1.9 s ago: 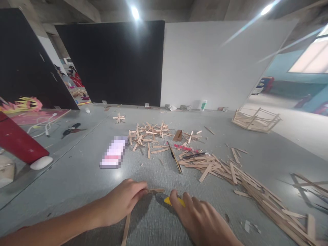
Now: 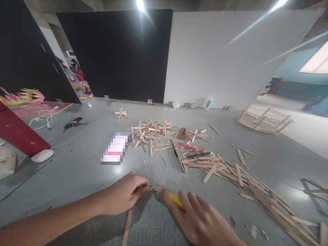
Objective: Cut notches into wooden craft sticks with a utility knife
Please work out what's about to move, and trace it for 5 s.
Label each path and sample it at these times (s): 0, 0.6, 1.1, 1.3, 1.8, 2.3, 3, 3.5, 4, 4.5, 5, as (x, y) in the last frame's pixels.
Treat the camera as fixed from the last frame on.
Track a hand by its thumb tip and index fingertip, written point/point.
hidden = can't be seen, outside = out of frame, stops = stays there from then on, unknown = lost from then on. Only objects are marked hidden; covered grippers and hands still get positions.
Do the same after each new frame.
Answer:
wooden craft stick: (154, 189) (153, 183) (150, 169) (140, 163) (143, 167) (144, 170) (146, 169) (145, 169) (147, 167) (152, 170) (152, 169)
yellow utility knife: (177, 201) (188, 196) (185, 198) (183, 196) (177, 194) (177, 193) (206, 162) (216, 173) stops
slim black and gold craft knife: (178, 156) (178, 156) (178, 156) (178, 156) (178, 156) (178, 156) (178, 156) (182, 167) (191, 166) (173, 190) (180, 188)
left hand: (150, 190)/(137, 196) (148, 187)/(138, 196) (146, 174)/(142, 187) (135, 174)/(141, 175) (136, 177)/(141, 159) (137, 181)/(140, 158) (141, 179)/(145, 162) (141, 178)/(145, 161) (149, 171)/(149, 162) (152, 172)/(148, 184) (152, 173)/(148, 184)
right hand: (181, 206)/(165, 190) (195, 203)/(175, 185) (192, 204)/(170, 186) (192, 203)/(173, 185) (192, 199)/(175, 186) (192, 199)/(175, 186) (214, 172)/(198, 152) (192, 184)/(190, 190) (196, 173)/(194, 173) (180, 193)/(170, 184) (188, 193)/(176, 188)

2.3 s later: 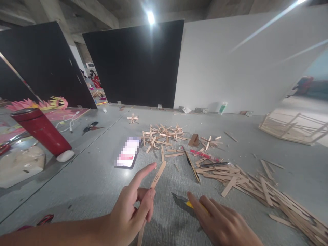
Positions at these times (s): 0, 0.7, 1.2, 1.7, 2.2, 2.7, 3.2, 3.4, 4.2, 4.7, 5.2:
wooden craft stick: (157, 177) (159, 177) (158, 176) (159, 174) (165, 178) (164, 177) (167, 182) (168, 183) (169, 185) (171, 186) (171, 189)
yellow utility knife: (197, 207) (226, 174) (234, 186) stops
slim black and gold craft knife: (192, 165) (192, 165) (197, 177) (207, 176) (189, 202) (197, 201) (193, 201) (193, 201) (190, 201) (190, 204) (190, 206)
left hand: (151, 189)/(153, 165) (154, 187)/(157, 169) (155, 186)/(157, 168) (162, 179)/(160, 168) (165, 180)/(160, 192) (165, 181)/(160, 192) (166, 184)/(160, 198) (166, 185)/(159, 200) (167, 187)/(156, 202) (167, 187)/(156, 202) (167, 191)/(154, 202)
right hand: (209, 215)/(189, 198) (234, 186)/(214, 161) (208, 196)/(207, 203) (213, 185)/(210, 185) (195, 206)/(184, 195) (204, 207)/(191, 200) (200, 205)/(190, 207) (202, 206)/(189, 203) (199, 213)/(185, 192) (201, 216)/(184, 192) (202, 216)/(184, 195)

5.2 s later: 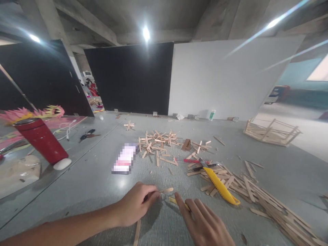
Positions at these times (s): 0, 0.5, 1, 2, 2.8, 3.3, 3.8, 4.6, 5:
wooden craft stick: (165, 191) (165, 191) (165, 191) (164, 188) (165, 196) (165, 197) (166, 198) (168, 193) (167, 193)
slim black and gold craft knife: (180, 204) (181, 204) (182, 202) (182, 203) (183, 206) (182, 205) (184, 207) (187, 210) (186, 211)
left hand: (161, 192)/(149, 204) (160, 193)/(148, 203) (160, 192)/(150, 205) (160, 189)/(152, 204) (159, 197)/(149, 209) (158, 200)/(153, 212) (159, 201)/(152, 213) (156, 198)/(166, 192) (159, 195)/(157, 211)
right hand: (192, 213)/(177, 195) (193, 212)/(179, 195) (194, 212)/(180, 193) (194, 213)/(179, 194) (194, 215)/(180, 198) (195, 216)/(179, 201) unknown

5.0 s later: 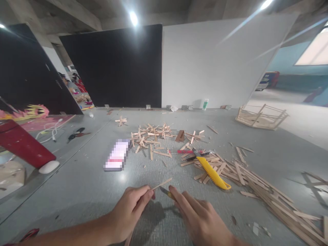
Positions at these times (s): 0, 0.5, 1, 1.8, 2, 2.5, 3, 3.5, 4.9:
wooden craft stick: (160, 185) (159, 185) (160, 188) (160, 187) (160, 189) (160, 189) (160, 194) (160, 200) (160, 200)
slim black and gold craft knife: (179, 201) (182, 200) (183, 203) (181, 202) (181, 204) (181, 205) (185, 203) (186, 207) (187, 207)
left hand: (152, 189)/(151, 204) (153, 180)/(146, 201) (154, 183)/(146, 202) (157, 181)/(147, 200) (157, 183)/(144, 202) (157, 184)/(141, 201) (159, 188)/(146, 203) (155, 194)/(143, 212) (155, 195)/(142, 211)
right hand: (179, 206)/(169, 190) (188, 209)/(170, 188) (185, 207)/(170, 190) (189, 208)/(173, 190) (190, 209)/(172, 192) (191, 210)/(173, 195) (187, 205)/(171, 191) (185, 209)/(170, 196) (183, 209)/(169, 199)

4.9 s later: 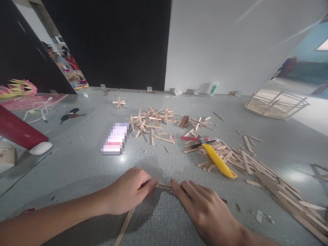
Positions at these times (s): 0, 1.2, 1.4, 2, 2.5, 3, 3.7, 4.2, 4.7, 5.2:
left hand: (156, 181)/(143, 196) (157, 182)/(143, 196) (157, 184)/(141, 194) (157, 186)/(141, 196) (156, 185)/(139, 195) (156, 186)/(141, 197) (156, 186)/(142, 198) (157, 186)/(142, 198) stops

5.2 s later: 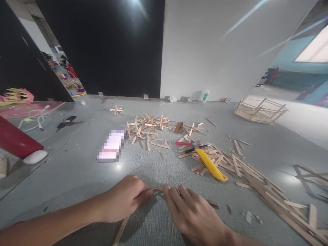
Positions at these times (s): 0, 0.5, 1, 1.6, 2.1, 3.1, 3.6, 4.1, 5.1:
wooden craft stick: (157, 190) (158, 187) (154, 174) (154, 187) (154, 190) (155, 191) (155, 191) (150, 175) (146, 180)
slim black and gold craft knife: (184, 197) (181, 190) (175, 183) (176, 195) (178, 198) (179, 199) (179, 200) (173, 186) (164, 185)
left hand: (154, 192)/(137, 201) (152, 187)/(139, 201) (150, 172)/(142, 193) (150, 186)/(139, 203) (148, 189)/(140, 208) (150, 192)/(133, 201) (150, 192)/(134, 203) (142, 182)/(137, 197) (142, 179)/(134, 199)
right hand: (176, 200)/(165, 188) (183, 198)/(168, 180) (180, 190)/(165, 173) (176, 199)/(164, 185) (176, 205)/(164, 192) (179, 204)/(165, 191) (179, 202)/(165, 189) (184, 195)/(161, 177) (184, 204)/(166, 178)

